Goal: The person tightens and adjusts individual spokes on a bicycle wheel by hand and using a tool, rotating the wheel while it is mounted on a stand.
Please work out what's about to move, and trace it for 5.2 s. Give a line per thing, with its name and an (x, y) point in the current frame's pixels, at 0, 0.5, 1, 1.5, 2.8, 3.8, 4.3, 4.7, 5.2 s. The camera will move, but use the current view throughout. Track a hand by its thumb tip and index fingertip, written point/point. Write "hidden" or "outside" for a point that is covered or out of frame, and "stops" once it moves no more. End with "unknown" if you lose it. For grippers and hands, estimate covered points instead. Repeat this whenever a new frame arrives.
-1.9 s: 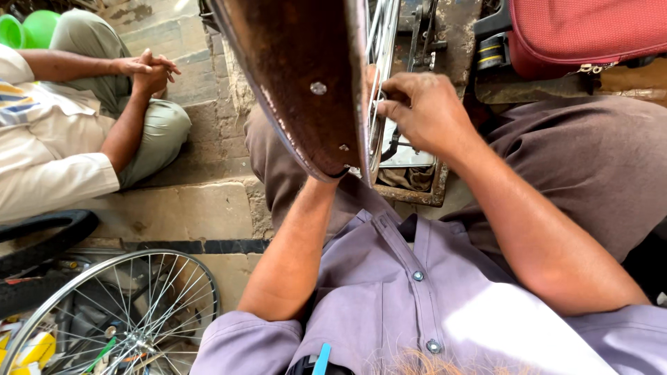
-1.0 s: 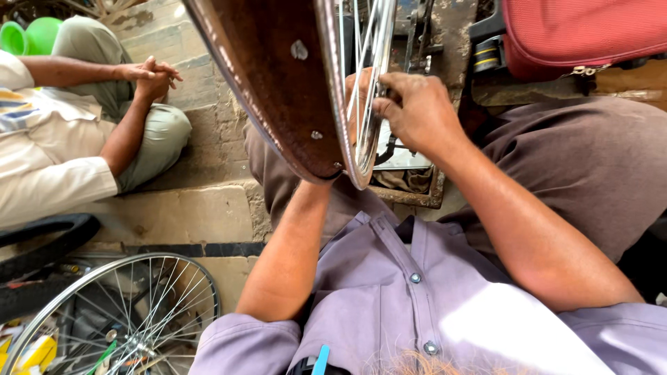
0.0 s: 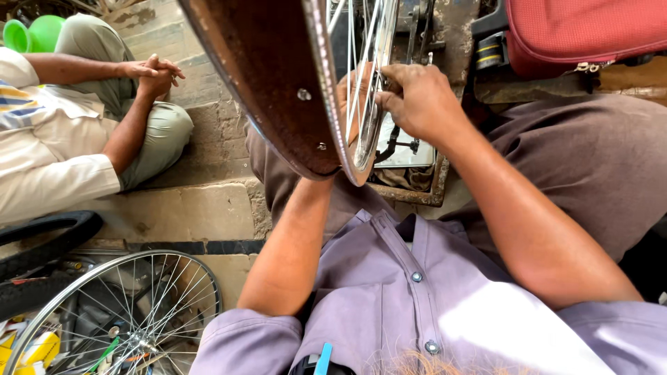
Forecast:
small round metal spoke wrench: (380, 87) (388, 75) (409, 48) (386, 90) (387, 86) (405, 47) (380, 99) stops
left hand: (364, 78)/(367, 70) (365, 78)/(361, 84) (367, 70)/(356, 51) (360, 104)/(357, 85) (363, 96)/(363, 71) (356, 88)/(351, 74) (356, 105)/(350, 92) stops
right hand: (381, 92)/(388, 66) (387, 83)/(387, 64) (407, 50)/(405, 32) (387, 101)/(392, 73) (386, 87)/(383, 72) (407, 56)/(402, 40) (383, 108)/(387, 80) stops

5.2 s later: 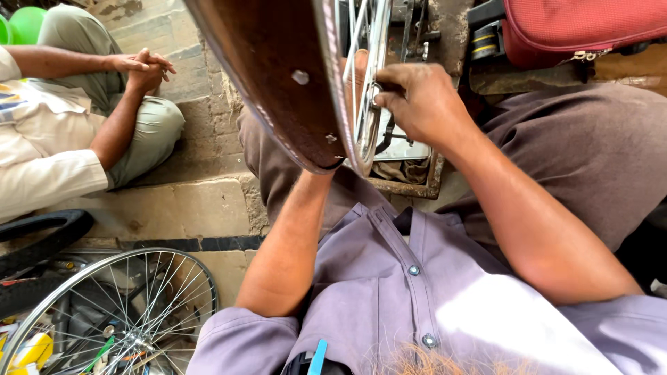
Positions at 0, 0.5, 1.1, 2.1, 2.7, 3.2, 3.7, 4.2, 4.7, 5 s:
bicycle wheel with rusty rim bed: (311, 81) (315, 77) (325, 71) (319, 42) (315, 26) (316, 31) (319, 38) (304, 57) (319, 64) (314, 69)
small round metal spoke wrench: (374, 94) (381, 73) (403, 45) hidden hidden hidden hidden (382, 71) (383, 80) (411, 52)
left hand: (353, 102)/(343, 83) (357, 89)/(344, 64) (349, 107)/(348, 76) (244, 163)/(258, 44) (300, 178)/(279, 65) (315, 143)/(279, 72) (298, 75)/(290, 37) (354, 65)/(374, 61) (375, 74)/(378, 57) (398, 90)/(379, 69)
right hand: (378, 97)/(378, 76) (383, 77)/(378, 60) (404, 57)/(400, 37) (393, 79)/(410, 75) (392, 81)/(411, 76) (392, 82)/(413, 78) (395, 81)/(411, 77) (386, 73)/(387, 56) (384, 87)/(384, 71) (400, 53)/(406, 34)

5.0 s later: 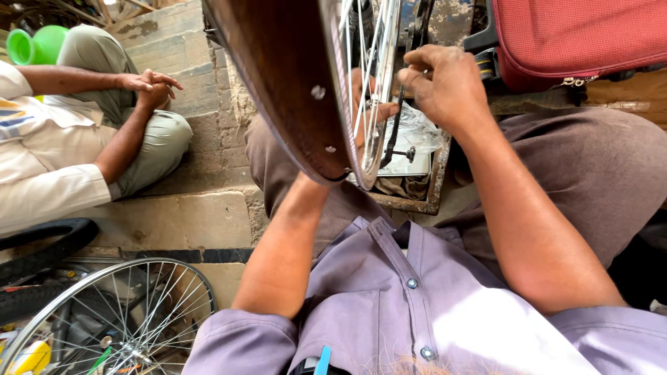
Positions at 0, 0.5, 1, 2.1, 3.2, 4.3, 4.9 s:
bicycle wheel with rusty rim bed: (318, 89) (317, 85) (302, 85) (301, 86) (302, 89) (294, 91) (318, 89)
small round metal spoke wrench: (411, 73) hidden hidden hidden (381, 102) (396, 95) (382, 100)
left hand: (397, 109)/(380, 89) (337, 149)/(378, 130) (322, 112)/(335, 92) (333, 130)/(388, 112) (360, 101)/(363, 82) (386, 129)/(371, 108) (354, 115)/(355, 103)
right hand: (399, 75)/(406, 57) (367, 93)/(371, 61) (381, 68)/(375, 67) (377, 70)/(384, 91) (384, 109)/(383, 89) (395, 106)/(394, 92) (385, 107)/(381, 87)

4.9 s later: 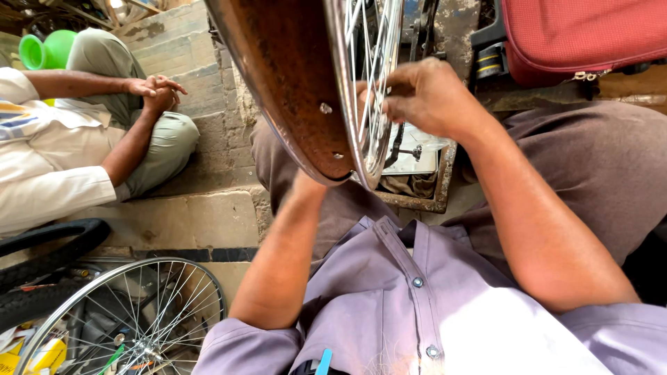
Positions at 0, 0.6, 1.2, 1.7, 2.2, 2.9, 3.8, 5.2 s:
small round metal spoke wrench: (384, 98) (380, 102) (381, 112) (379, 112) (394, 85) (372, 113) (368, 137) (414, 62)
left hand: (356, 114)/(357, 101) (379, 118)/(365, 112) (330, 149)/(300, 110) (340, 148)/(321, 131) (349, 172)/(334, 153) (359, 168)/(346, 149) (348, 162)/(344, 139) (355, 176)/(344, 151)
right hand: (387, 105)/(382, 85) (400, 122)/(385, 95) (381, 114)/(378, 108) (371, 120)/(362, 109) (388, 97)/(388, 76) (374, 120)/(363, 114) (365, 142)/(377, 125) (401, 71)/(402, 40)

